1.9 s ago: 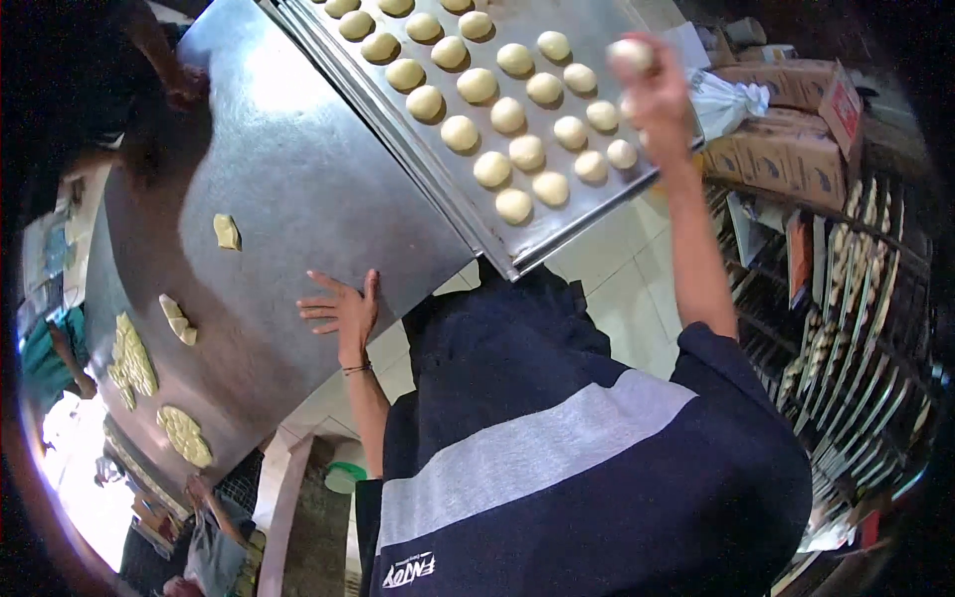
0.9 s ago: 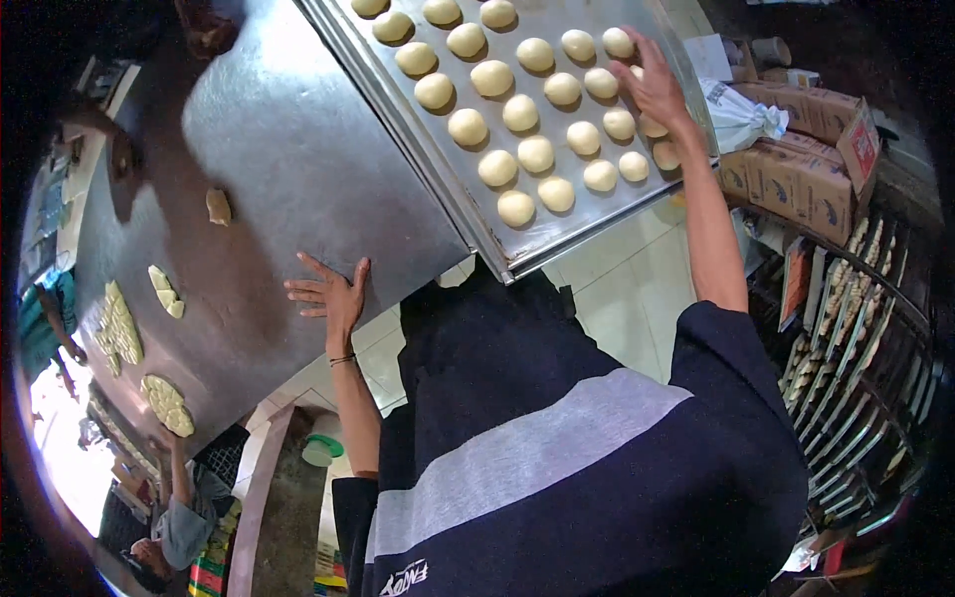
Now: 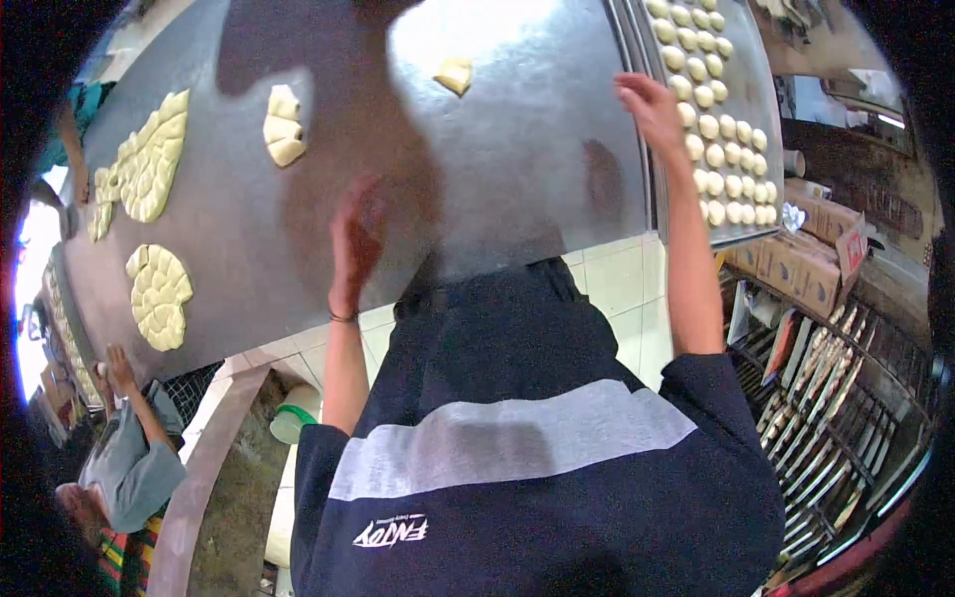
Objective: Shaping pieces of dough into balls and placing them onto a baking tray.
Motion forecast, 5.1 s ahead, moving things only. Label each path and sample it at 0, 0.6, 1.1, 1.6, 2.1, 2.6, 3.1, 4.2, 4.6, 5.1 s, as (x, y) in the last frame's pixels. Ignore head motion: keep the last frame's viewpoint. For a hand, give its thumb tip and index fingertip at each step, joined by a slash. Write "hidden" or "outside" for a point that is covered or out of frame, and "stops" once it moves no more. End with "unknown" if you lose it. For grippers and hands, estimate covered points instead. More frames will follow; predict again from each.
small dough piece: (454, 75) (333, 133) (325, 135) (321, 161) (343, 175) (543, 233) hidden hidden (550, 171) (544, 193)
small dough piece: (286, 149) (291, 153) (317, 215) (314, 288) (247, 337) (387, 269) (390, 224) (396, 167) (398, 145) (504, 185)
short segmented dough strip: (282, 115) (282, 115) (292, 118) (289, 124) (292, 137) (292, 137) (292, 137) (292, 137) (292, 137) hidden
left hand: (381, 204)/(375, 179) (305, 139)/(259, 146) (325, 224)/(305, 207) (318, 302)/(311, 284) (251, 371)/(246, 340) (395, 265)/(385, 237) (394, 230)/(395, 204) (407, 71)/(402, 59) (404, 155)/(404, 128) (507, 206)/(499, 163)
right hand: (623, 91)/(618, 78) (311, 112)/(304, 127) (307, 117)/(299, 142) (301, 140)/(296, 153) (333, 149)/(326, 159) (531, 242)/(537, 235) (522, 225)/(529, 215) (560, 112)/(571, 109) (543, 179)/(548, 155) (539, 208)/(551, 154)

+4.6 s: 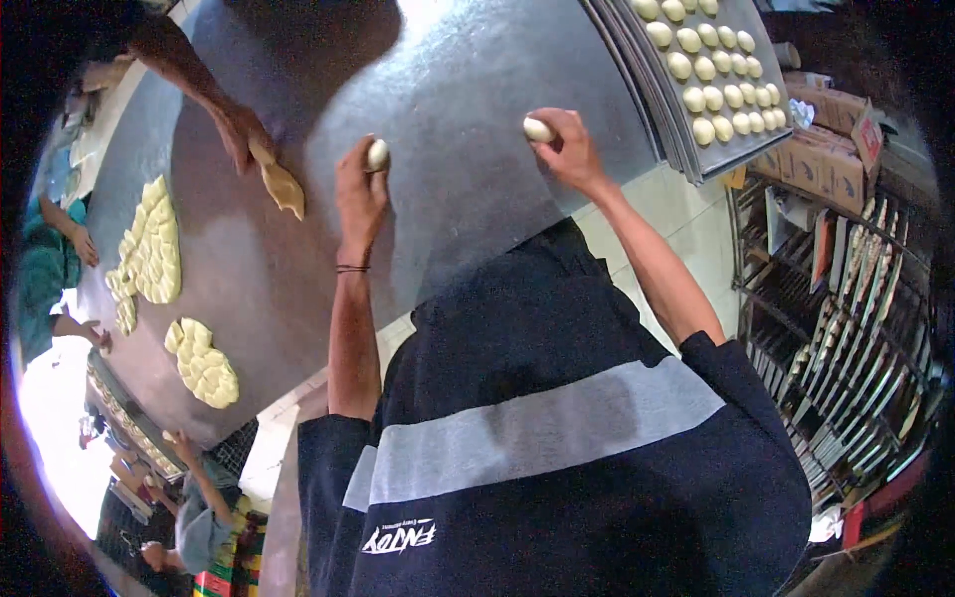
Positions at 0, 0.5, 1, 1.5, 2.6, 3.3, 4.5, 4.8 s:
small dough piece: (537, 130) (535, 155) hidden hidden hidden hidden hidden hidden
small dough piece: (376, 154) (493, 158) (500, 141) (825, 65) (744, 41) hidden hidden hidden
left hand: (386, 161)/(376, 135) (505, 178)/(482, 138) (491, 202)/(432, 176) (479, 205)/(407, 188) (497, 192)/(423, 182) (459, 241)/(447, 195) (394, 200)/(393, 172) (386, 243)/(358, 205)
right hand: (534, 140)/(531, 114) (537, 171)/(532, 114) (507, 154)/(495, 134) (815, 56)/(815, 47) (745, 44)/(748, 32) (482, 129)/(475, 92) (474, 109)/(475, 74) (387, 184)/(366, 159)

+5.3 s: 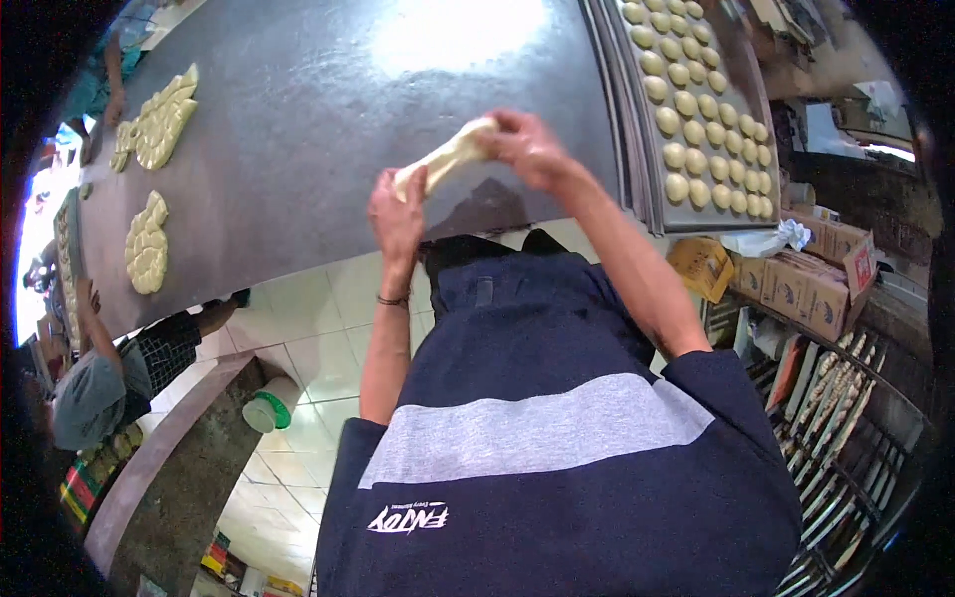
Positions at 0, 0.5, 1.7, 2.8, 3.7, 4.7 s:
small dough piece: (413, 178) (305, 235) hidden (303, 139) (425, 171) hidden
small dough piece: (475, 137) (622, 67) hidden (443, 124) hidden hidden
left hand: (419, 167)/(410, 178) (311, 216)/(312, 219) (336, 161)/(330, 148) (308, 144)/(306, 128) (392, 167)/(373, 124) (505, 174)/(440, 125)
right hand: (472, 136)/(468, 131) (617, 75)/(616, 64) (453, 147)/(466, 139) (441, 131)/(442, 111) (424, 181)/(420, 153) (772, 122)/(775, 116)

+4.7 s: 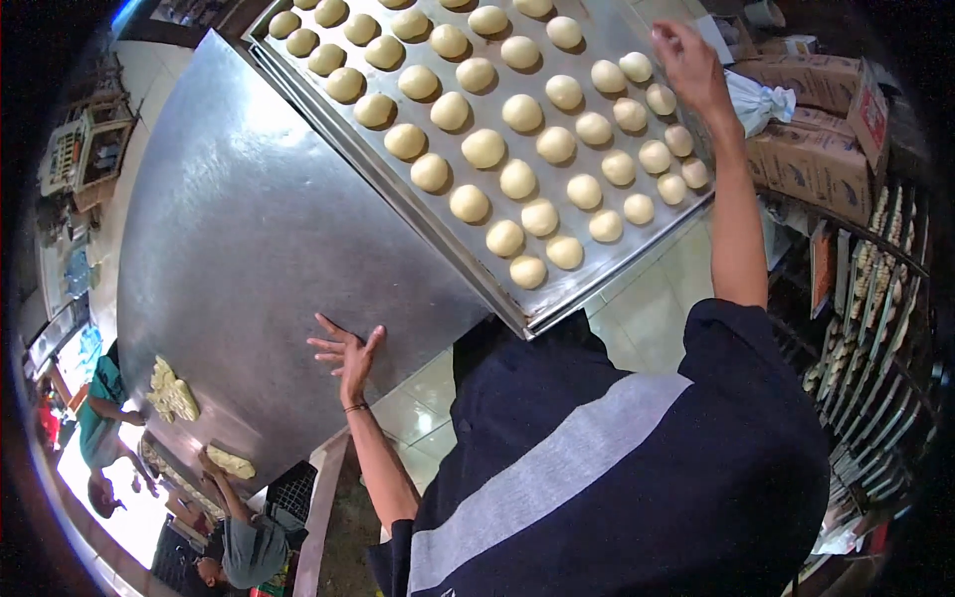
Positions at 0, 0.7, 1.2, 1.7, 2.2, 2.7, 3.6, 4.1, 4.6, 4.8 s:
small dough piece: hidden hidden hidden (184, 400) (196, 396) (296, 420) (266, 429) (295, 413) (263, 374) (252, 358)
small dough piece: hidden hidden hidden (180, 388) (197, 387) (284, 406) (378, 296) (385, 362) hidden hidden
left hand: (385, 327)/(318, 319) (389, 320)/(320, 311) (387, 365)/(360, 336) (204, 395)/(190, 396) (201, 386)/(202, 383) (279, 396)/(293, 382) (271, 424)/(274, 416) (300, 395)/(283, 393) (274, 380)/(267, 376) (259, 350)/(252, 348)
right hand: (651, 35)/(652, 18) (652, 76)/(653, 47) (416, 212)/(416, 182) (319, 312)/(304, 288) (322, 315)/(307, 290) (285, 358)/(288, 339) (370, 271)/(378, 253) (380, 330)/(376, 319) (366, 305)/(363, 293) (316, 285)/(322, 272)

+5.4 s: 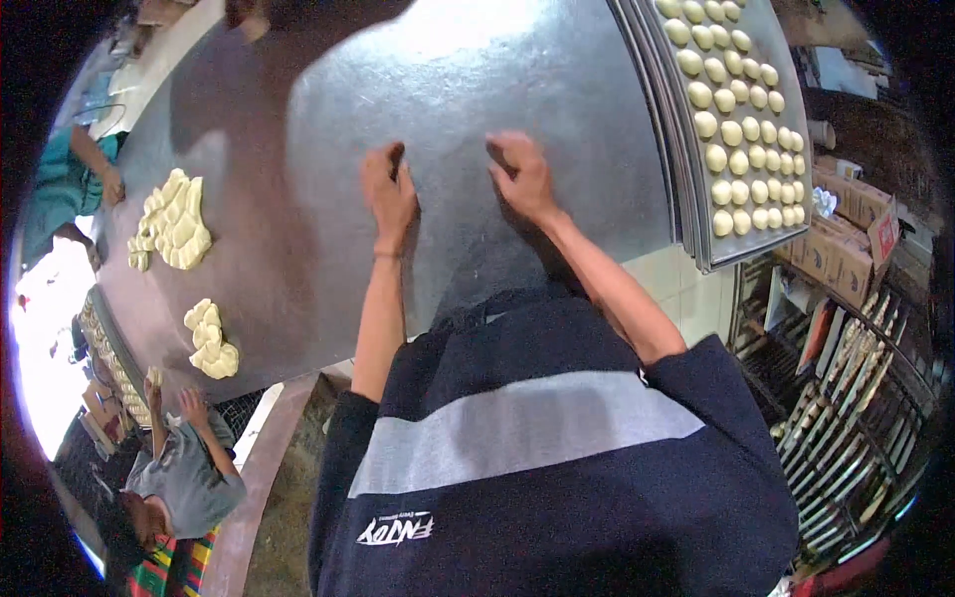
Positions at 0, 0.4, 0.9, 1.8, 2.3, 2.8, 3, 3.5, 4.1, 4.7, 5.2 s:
small dough piece: (387, 212) (399, 226) (491, 247) hidden hidden hidden hidden hidden hidden hidden hidden
small dough piece: hidden hidden hidden hidden hidden hidden hidden (209, 223) (447, 270) (560, 291) (478, 280)
small dough piece: hidden hidden hidden hidden hidden hidden hidden hidden (440, 268) (602, 251) (667, 247)
small dough piece: hidden hidden hidden hidden hidden hidden hidden hidden (437, 248) (635, 204) (727, 238)
left hand: (404, 166)/(400, 149) (411, 229)/(396, 210) (457, 265)/(445, 224) (565, 230)/(496, 190) (576, 229)/(508, 188) (491, 273)/(493, 240) (309, 254)/(292, 231) (204, 226)/(204, 223) (410, 240)/(445, 234) (567, 291)/(577, 275) (510, 315)/(500, 300)
right hand: (495, 165)/(496, 141) (544, 216)/(549, 176) (491, 257)/(469, 223) (833, 87)/(839, 85) (764, 93)/(767, 81) (533, 164)/(546, 131) (504, 170)/(528, 137) (502, 170)/(530, 137) (436, 261)/(423, 241) (653, 192)/(639, 180) (744, 201)/(725, 178)

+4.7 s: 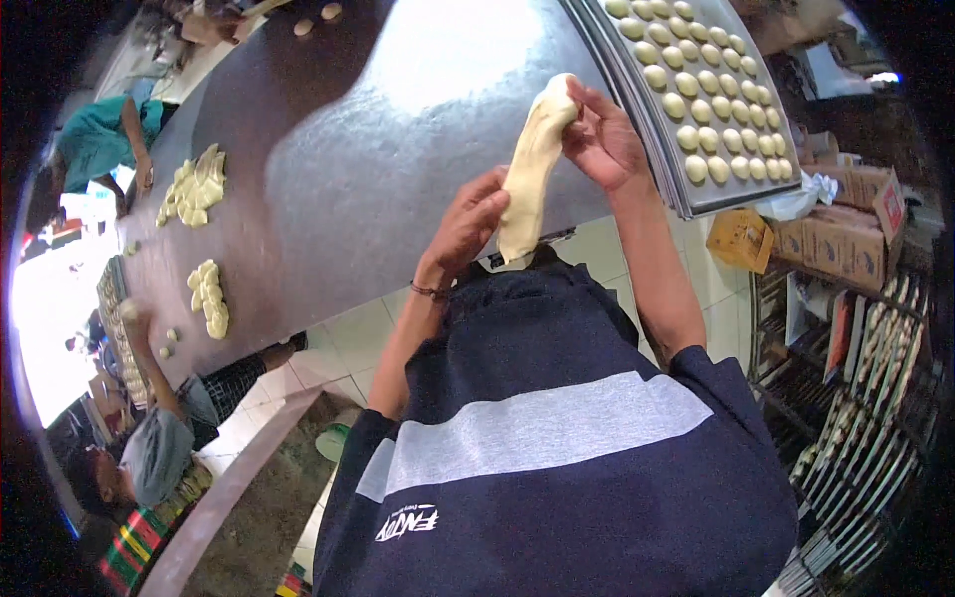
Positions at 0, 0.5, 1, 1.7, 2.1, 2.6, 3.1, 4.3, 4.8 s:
small dough piece: (521, 227) (435, 207) (323, 211) (288, 196) stops
small dough piece: (539, 149) (601, 133) (656, 134) (435, 145) (401, 155) (329, 229) (439, 207) hidden (395, 148)
small dough piece: (558, 99) (658, 110) (713, 121) (504, 130) (596, 105) (747, 90) (562, 158) hidden (509, 141)
left hand: (507, 190)/(524, 186) (439, 192)/(434, 186) (287, 197)/(289, 190) (441, 138)/(453, 144) (420, 149)/(416, 155) (343, 207)/(331, 206) (448, 197)/(420, 185) (395, 160)/(388, 144) (402, 152)/(394, 133)
right hand: (571, 84)/(561, 83) (685, 102)/(662, 90) (744, 124)/(731, 110) (501, 125)/(503, 116) (606, 104)/(607, 96) (747, 79)/(750, 75) (540, 177)/(544, 165) (514, 151)/(521, 143) (509, 150)/(504, 127)

